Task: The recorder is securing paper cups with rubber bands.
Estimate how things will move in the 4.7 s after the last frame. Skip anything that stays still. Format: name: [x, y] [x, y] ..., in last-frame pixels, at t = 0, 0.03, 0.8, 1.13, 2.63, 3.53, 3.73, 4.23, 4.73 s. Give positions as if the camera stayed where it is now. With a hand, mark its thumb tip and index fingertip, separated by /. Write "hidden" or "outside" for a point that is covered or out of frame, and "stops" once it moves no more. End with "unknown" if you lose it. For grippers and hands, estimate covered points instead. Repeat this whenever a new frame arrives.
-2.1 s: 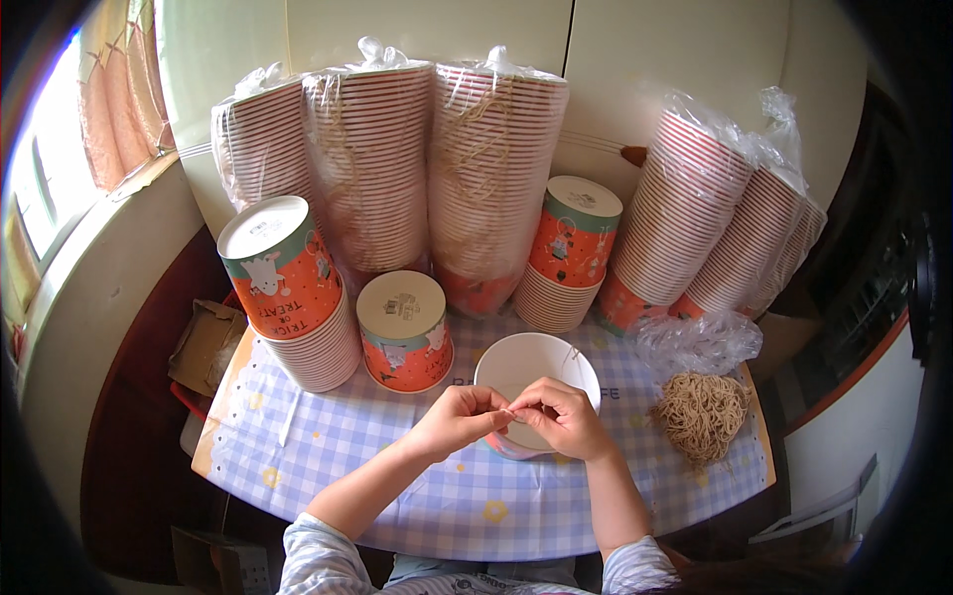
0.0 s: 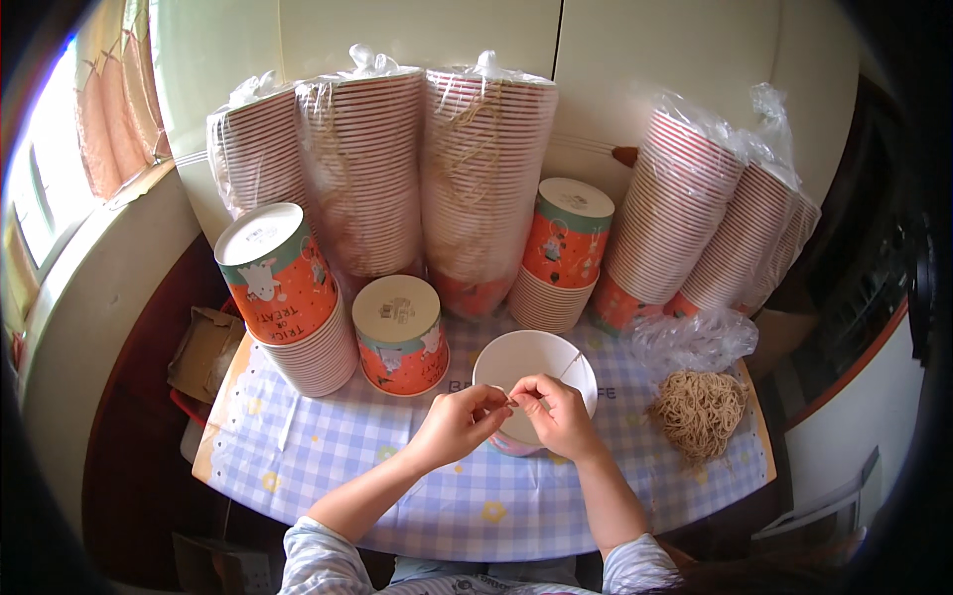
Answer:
piece of tan twine: [509, 399] [509, 399] [506, 398] [505, 396] [510, 402] [512, 402] [514, 399] [516, 392] [484, 428]
left hand: [505, 413]/[501, 406] [506, 412]/[503, 405] [499, 409]/[498, 401] [500, 408]/[498, 399] [499, 415]/[492, 410] [501, 413]/[498, 405] [494, 409]/[493, 401] [484, 397]/[480, 393] [459, 435]/[461, 428]
right hand: [517, 395]/[517, 393] [517, 396]/[517, 394] [514, 399]/[514, 396] [514, 398]/[514, 395] [518, 395]/[523, 396] [518, 397]/[530, 377] [528, 388]/[544, 372] [547, 389]/[553, 371] [492, 472]/[505, 465]

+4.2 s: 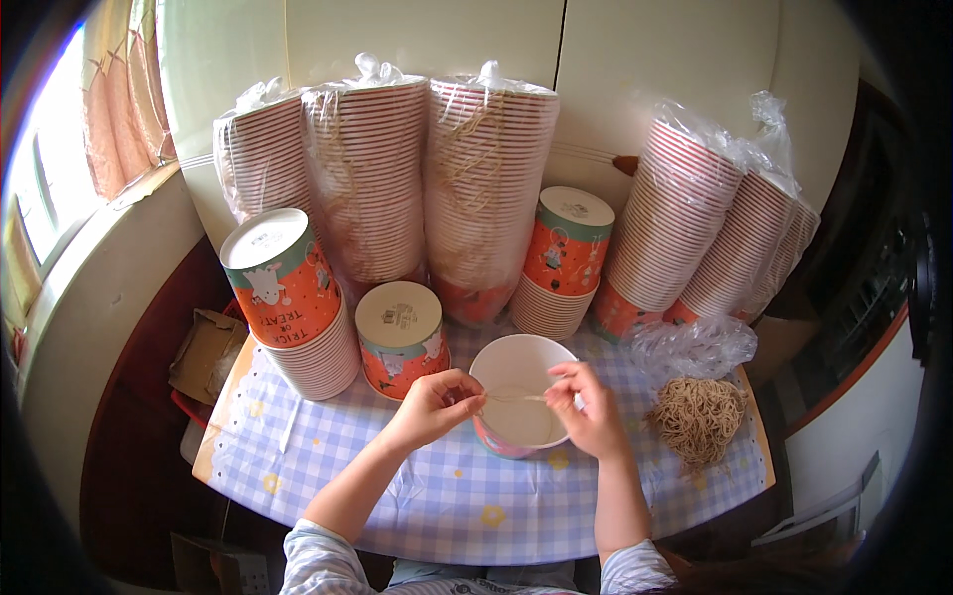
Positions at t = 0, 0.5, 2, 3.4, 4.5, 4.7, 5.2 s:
orange paper bucket with twine handle: [526, 394] [528, 393] [514, 369] [511, 389] stops
piece of tan twine: [515, 397] [483, 433] [479, 423] [487, 442] [486, 450] stops
left hand: [483, 402]/[479, 398] [459, 439]/[461, 432] [473, 435]/[473, 434] [480, 446]/[482, 448] [476, 438]/[472, 440] [478, 444]/[480, 442] [482, 443]/[488, 443]
right hand: [545, 394]/[551, 377] [490, 476]/[503, 469] [508, 460]/[513, 464] [514, 471]/[517, 468] [493, 475]/[501, 480] stops

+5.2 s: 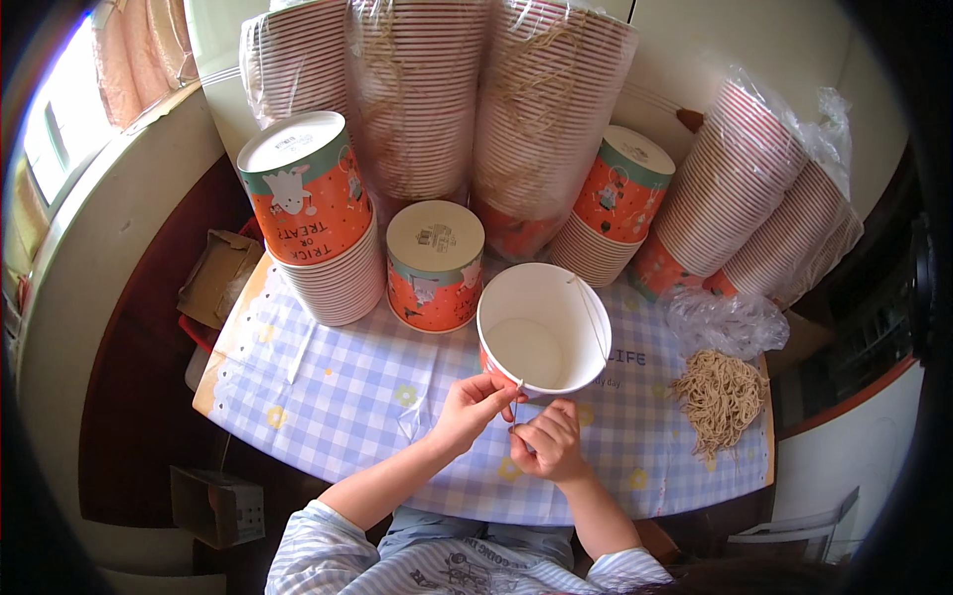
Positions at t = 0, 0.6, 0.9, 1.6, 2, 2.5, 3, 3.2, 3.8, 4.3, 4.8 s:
orange paper bucket with twine handle: [543, 332] [542, 332] [543, 333] [543, 335] [544, 332] [540, 340] [466, 458] [424, 443] [369, 365] [354, 361] [351, 370]
piece of tan twine: [517, 397] [518, 395] [522, 394] [519, 396] [517, 394] [533, 381] [533, 395] hidden hidden hidden hidden
left hand: [512, 390]/[518, 390] [511, 388]/[511, 390] [517, 394]/[521, 392] [519, 386]/[518, 392] [512, 378]/[509, 388] [447, 329]/[451, 338] [390, 370]/[416, 342] [345, 371]/[360, 370] [312, 366]/[312, 348] [331, 411]/[310, 372] [466, 360]/[470, 318]
right hand: [516, 429]/[521, 434] [520, 421]/[525, 420] [517, 424]/[522, 427] [513, 431]/[517, 436] [515, 427]/[521, 431] [558, 389]/[576, 373] [564, 392]/[548, 386] [505, 369]/[491, 370] [437, 375]/[436, 351] [405, 395]/[415, 340] [501, 388]/[500, 378]

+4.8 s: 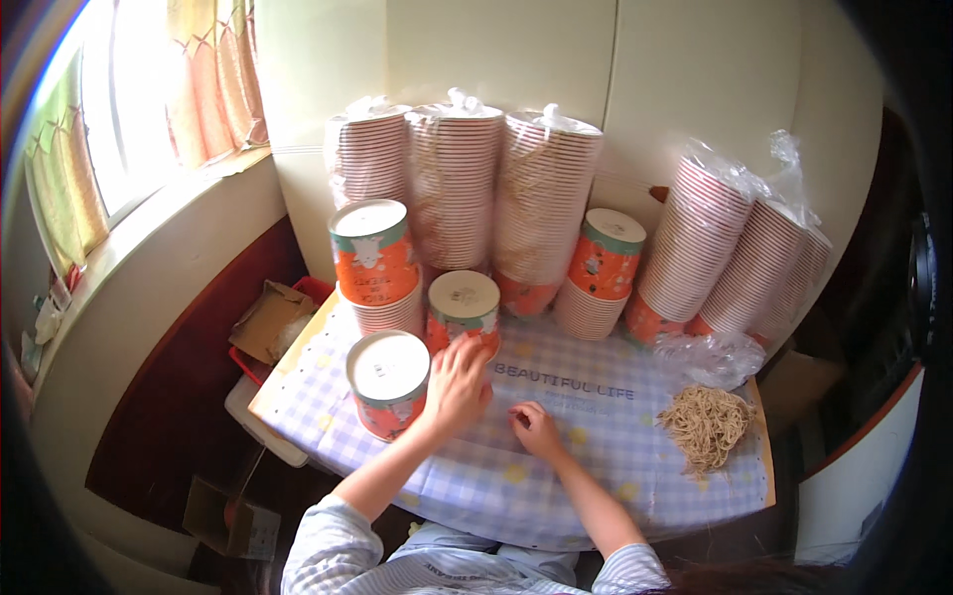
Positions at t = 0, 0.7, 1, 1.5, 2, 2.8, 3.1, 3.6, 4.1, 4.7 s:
orange paper bucket with twine handle: [390, 384] [390, 384] [390, 384] [390, 384] [390, 384] [405, 386] [384, 363] [376, 349] stops
orange paper bucket: [463, 315] [560, 379] [558, 396] [575, 389] [570, 387] [582, 389] [585, 388] [586, 387] [582, 390] [575, 383]
unwrapped stack of orange paper buckets: [378, 272] [378, 272] [378, 272] [378, 272] [391, 280] [479, 290] stops
left hand: [478, 382]/[481, 349] [509, 351]/[513, 355] [508, 372]/[517, 371] [360, 304]/[360, 286] [339, 276]/[359, 287] [408, 421]/[408, 375] [372, 388]/[382, 368] [367, 368]/[376, 348] [522, 522]/[546, 522] [548, 557]/[569, 555]
right hand: [508, 417]/[508, 409] [623, 413]/[635, 378] [599, 395]/[597, 387] [614, 391]/[604, 382] [611, 389]/[600, 381] [619, 390]/[609, 381] [620, 391]/[609, 381] [622, 389]/[608, 382] [619, 392]/[609, 384] [615, 392]/[615, 375]

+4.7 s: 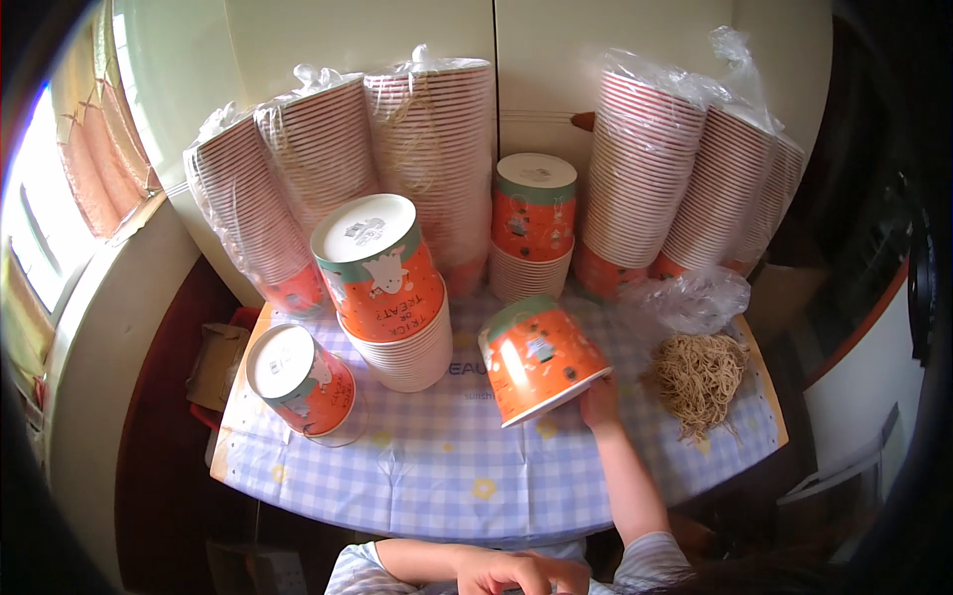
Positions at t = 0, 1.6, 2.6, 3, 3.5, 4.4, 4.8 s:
orange paper bucket: [539, 358] [525, 332] [525, 337] [528, 337] [525, 332] [546, 328] [555, 323]
left hand: outside [522, 390]/[520, 383] [527, 401]/[533, 386] [529, 402]/[537, 388] [519, 389]/[525, 383] [520, 392]/[523, 384] [520, 397]/[522, 387]
right hand: [586, 365]/[582, 344] [544, 392]/[556, 369] [538, 398]/[546, 392] [539, 399]/[543, 394] [542, 398]/[548, 397] [584, 370]/[603, 344] [587, 376]/[597, 350]

